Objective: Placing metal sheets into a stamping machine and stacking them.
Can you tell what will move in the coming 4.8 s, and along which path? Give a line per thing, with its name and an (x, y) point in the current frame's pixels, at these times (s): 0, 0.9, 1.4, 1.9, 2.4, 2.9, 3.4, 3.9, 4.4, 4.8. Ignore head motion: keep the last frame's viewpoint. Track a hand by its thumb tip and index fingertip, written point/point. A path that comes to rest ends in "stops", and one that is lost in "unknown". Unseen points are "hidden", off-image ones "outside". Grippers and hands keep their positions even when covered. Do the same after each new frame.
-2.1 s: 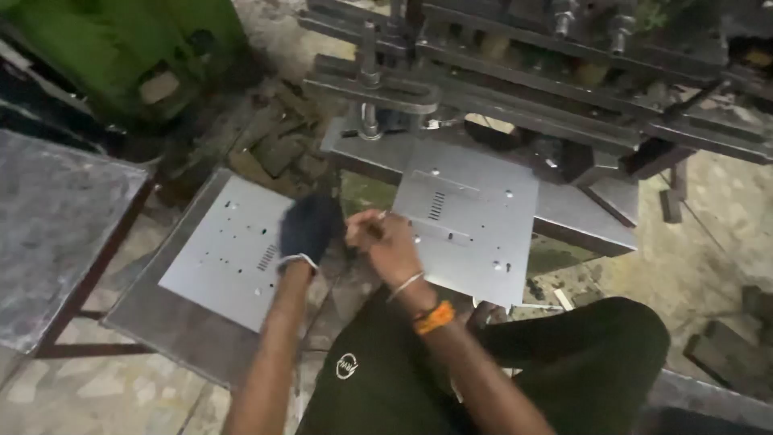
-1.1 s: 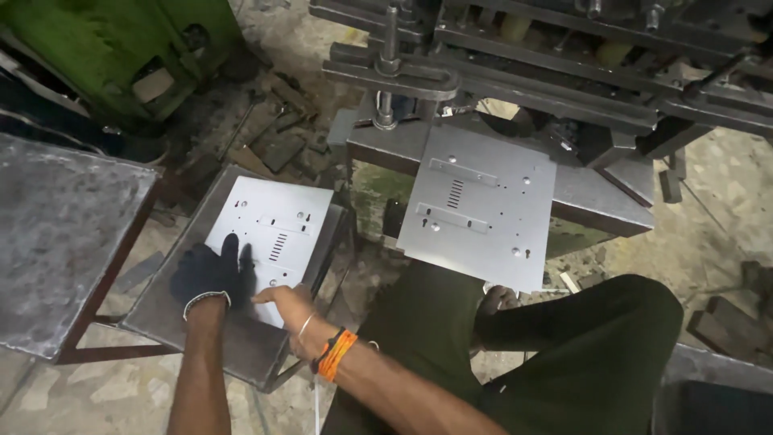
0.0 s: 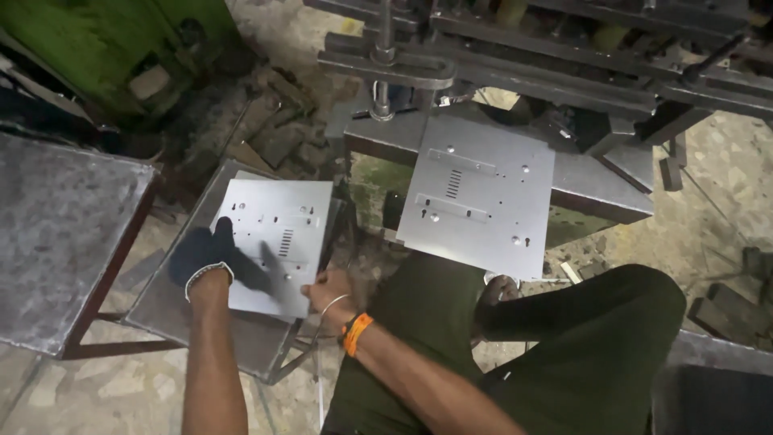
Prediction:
perforated gray metal sheet: (269, 244) (265, 236) (481, 190) (569, 130) (570, 102) (567, 101) (564, 105) (549, 165) (590, 196) (598, 124)
left hand: (225, 219)/(212, 244) (191, 215)/(189, 244) (409, 206)/(407, 183) (496, 131)/(497, 121) (492, 97)/(493, 96) (488, 89)/(490, 92) (482, 93)/(479, 94) (497, 150)/(503, 133) (509, 190)/(523, 157) (504, 119)/(512, 113)
right hand: (302, 289)/(312, 288) (302, 297)/(313, 283) (532, 220)/(527, 210) (615, 160)/(603, 169) (620, 132)/(610, 127) (615, 128)/(603, 131) (604, 130)/(593, 127) (555, 165)/(568, 120) (544, 184)/(570, 137) (621, 147)/(609, 145)

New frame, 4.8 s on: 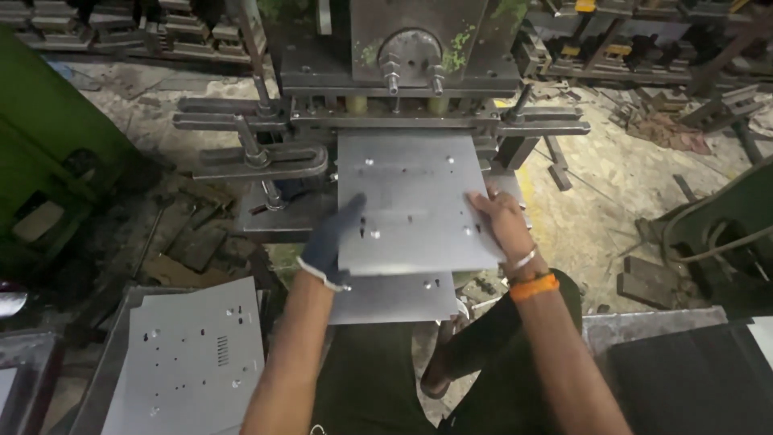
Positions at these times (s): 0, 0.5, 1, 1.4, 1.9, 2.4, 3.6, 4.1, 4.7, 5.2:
perforated gray metal sheet: (413, 198) (401, 183) (402, 185) (406, 190) (382, 280) stops
perforated gray metal sheet: (194, 356) (194, 356) (194, 356) (194, 356) (194, 356) (196, 355) (413, 215) (402, 181) (397, 185) (396, 190)
left hand: (360, 201)/(373, 192) (344, 173)/(353, 174) (302, 194)/(319, 188) (295, 217)/(304, 213) (214, 297)/(222, 288) (135, 366)/(94, 384) (365, 237)/(368, 223) (348, 184)/(352, 182) (340, 186)/(343, 186) (339, 188)/(344, 180)
right hand: (472, 194)/(466, 193) (459, 179)/(456, 182) (458, 179)/(457, 186) (466, 180)/(467, 176) (397, 244)/(402, 226) (247, 360)/(253, 351) (470, 222)/(465, 209) (457, 181)/(453, 183) (452, 182)/(449, 189) (446, 183)/(458, 177)

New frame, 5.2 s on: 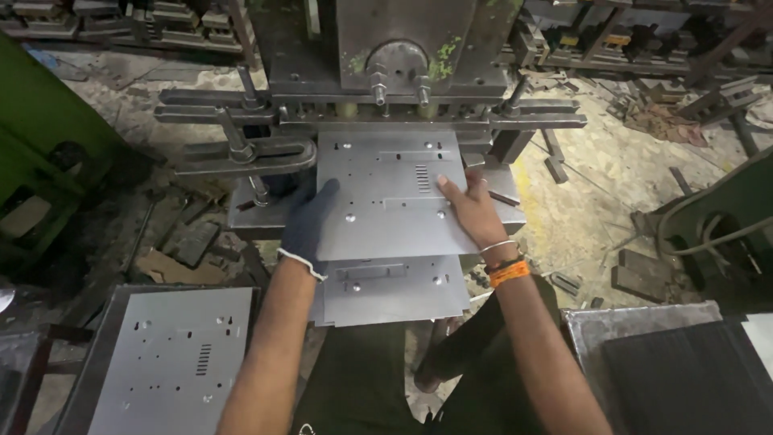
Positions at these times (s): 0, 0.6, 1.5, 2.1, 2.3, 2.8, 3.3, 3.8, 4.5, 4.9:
perforated gray metal sheet: (391, 186) (410, 280) (394, 178) (396, 185) (403, 192) (380, 257) stops
perforated gray metal sheet: (176, 360) (176, 360) (176, 360) (176, 360) (176, 360) (176, 360) (185, 362) (175, 354) (406, 184) (400, 171)
left hand: (332, 185)/(337, 176) (370, 254)/(382, 230) (332, 165)/(342, 168) (255, 236)/(265, 233) (213, 263)/(224, 258) (129, 377)/(106, 396) (122, 372)/(114, 409) (125, 372)/(130, 404) (355, 187)/(363, 185) (349, 167)/(354, 165)
right hand: (442, 178)/(454, 172) (392, 248)/(391, 177) (446, 166)/(455, 174) (450, 172)/(447, 166) (454, 182)/(455, 182) (240, 368)/(242, 337) (210, 404)/(218, 410) (193, 377)/(189, 364) (461, 173)/(465, 191) (452, 162)/(453, 173)

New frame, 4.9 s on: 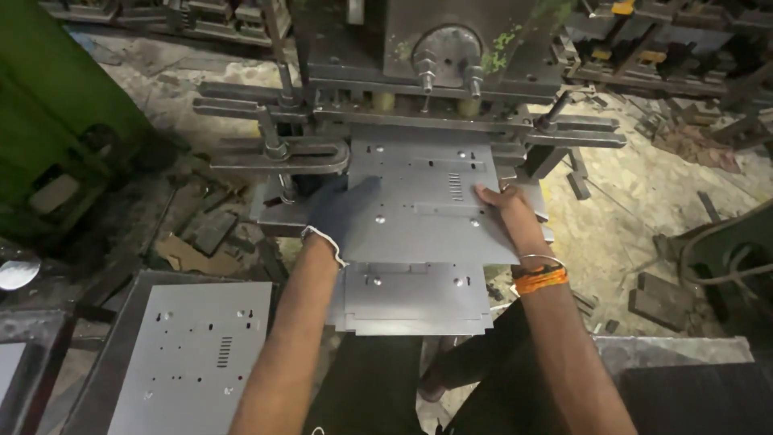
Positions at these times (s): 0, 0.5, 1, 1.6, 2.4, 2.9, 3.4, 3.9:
perforated gray metal sheet: (424, 191) (422, 193) (429, 237) (434, 272) (428, 198) (424, 208) (414, 287) (414, 287)
perforated gray metal sheet: (197, 355) (197, 355) (197, 355) (197, 355) (197, 355) (197, 355) (197, 355) (188, 373)
left hand: (373, 185)/(379, 182) (371, 181)/(375, 179) (342, 218)/(378, 206) (391, 273)/(407, 242) (360, 184)/(369, 177) (315, 222)/(325, 219) (197, 300)/(188, 303) (150, 361)/(130, 394)
right hand: (480, 188)/(479, 198) (478, 188)/(488, 209) (457, 211)/(466, 202) (453, 235)/(458, 208) (486, 194)/(481, 197) (485, 203)/(479, 199) (337, 300)/(331, 290) (223, 412)/(222, 420)

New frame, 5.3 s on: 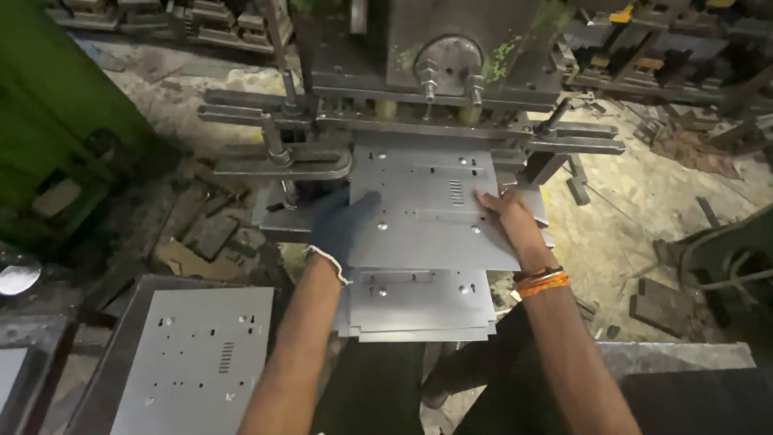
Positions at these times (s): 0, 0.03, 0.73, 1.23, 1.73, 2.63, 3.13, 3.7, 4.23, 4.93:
perforated gray metal sheet: (426, 198) (426, 199) (419, 250) (419, 257) (429, 198) (427, 207) (406, 268) stops
perforated gray metal sheet: (199, 359) (199, 359) (199, 359) (199, 359) (199, 359) (199, 359) (199, 359) (193, 363) (285, 338) (431, 191)
left hand: (375, 198)/(378, 192) (375, 198)/(378, 191) (382, 221)/(392, 211) (394, 268)/(404, 244) (373, 177)/(392, 171) (243, 269)/(247, 262) (145, 366)/(120, 375) (142, 375)/(121, 410) (222, 360)/(223, 326) (379, 189)/(385, 183)
right hand: (480, 192)/(486, 209) (479, 191)/(485, 207) (458, 220)/(467, 217) (437, 243)/(444, 204) (480, 182)/(486, 182) (479, 194)/(476, 204) (283, 332)/(280, 314) (202, 422)/(217, 406) (359, 386)/(352, 359) (492, 186)/(488, 198)

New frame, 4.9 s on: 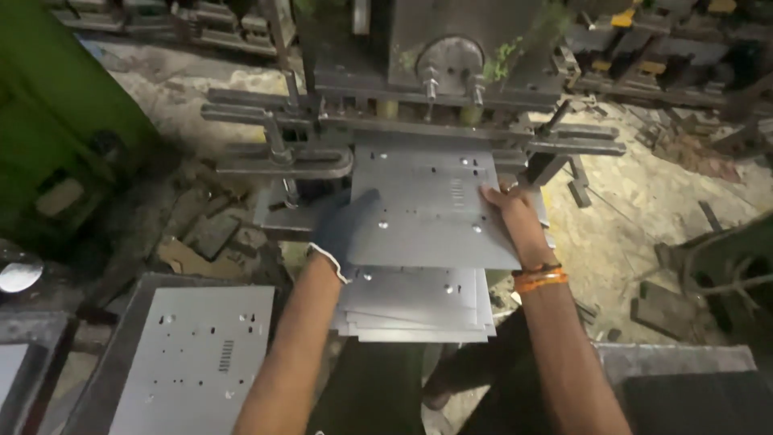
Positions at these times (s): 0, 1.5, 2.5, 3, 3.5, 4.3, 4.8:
perforated gray metal sheet: (426, 198) (440, 286) (424, 196) (433, 200) (412, 264) stops
perforated gray metal sheet: (199, 358) (199, 358) (199, 358) (199, 358) (199, 358) (172, 374) (343, 317)
left hand: (374, 196)/(380, 191) (380, 268)/(404, 266) (363, 223)/(365, 213) (296, 271)/(305, 265) (214, 310)/(221, 303) (127, 391)/(119, 422) (278, 346)/(280, 313)
right hand: (487, 194)/(483, 205) (418, 286)/(417, 231) (488, 200)/(491, 199) (494, 204)/(491, 205) (464, 240)/(474, 219) (188, 422)/(198, 407) (424, 324)/(440, 321)

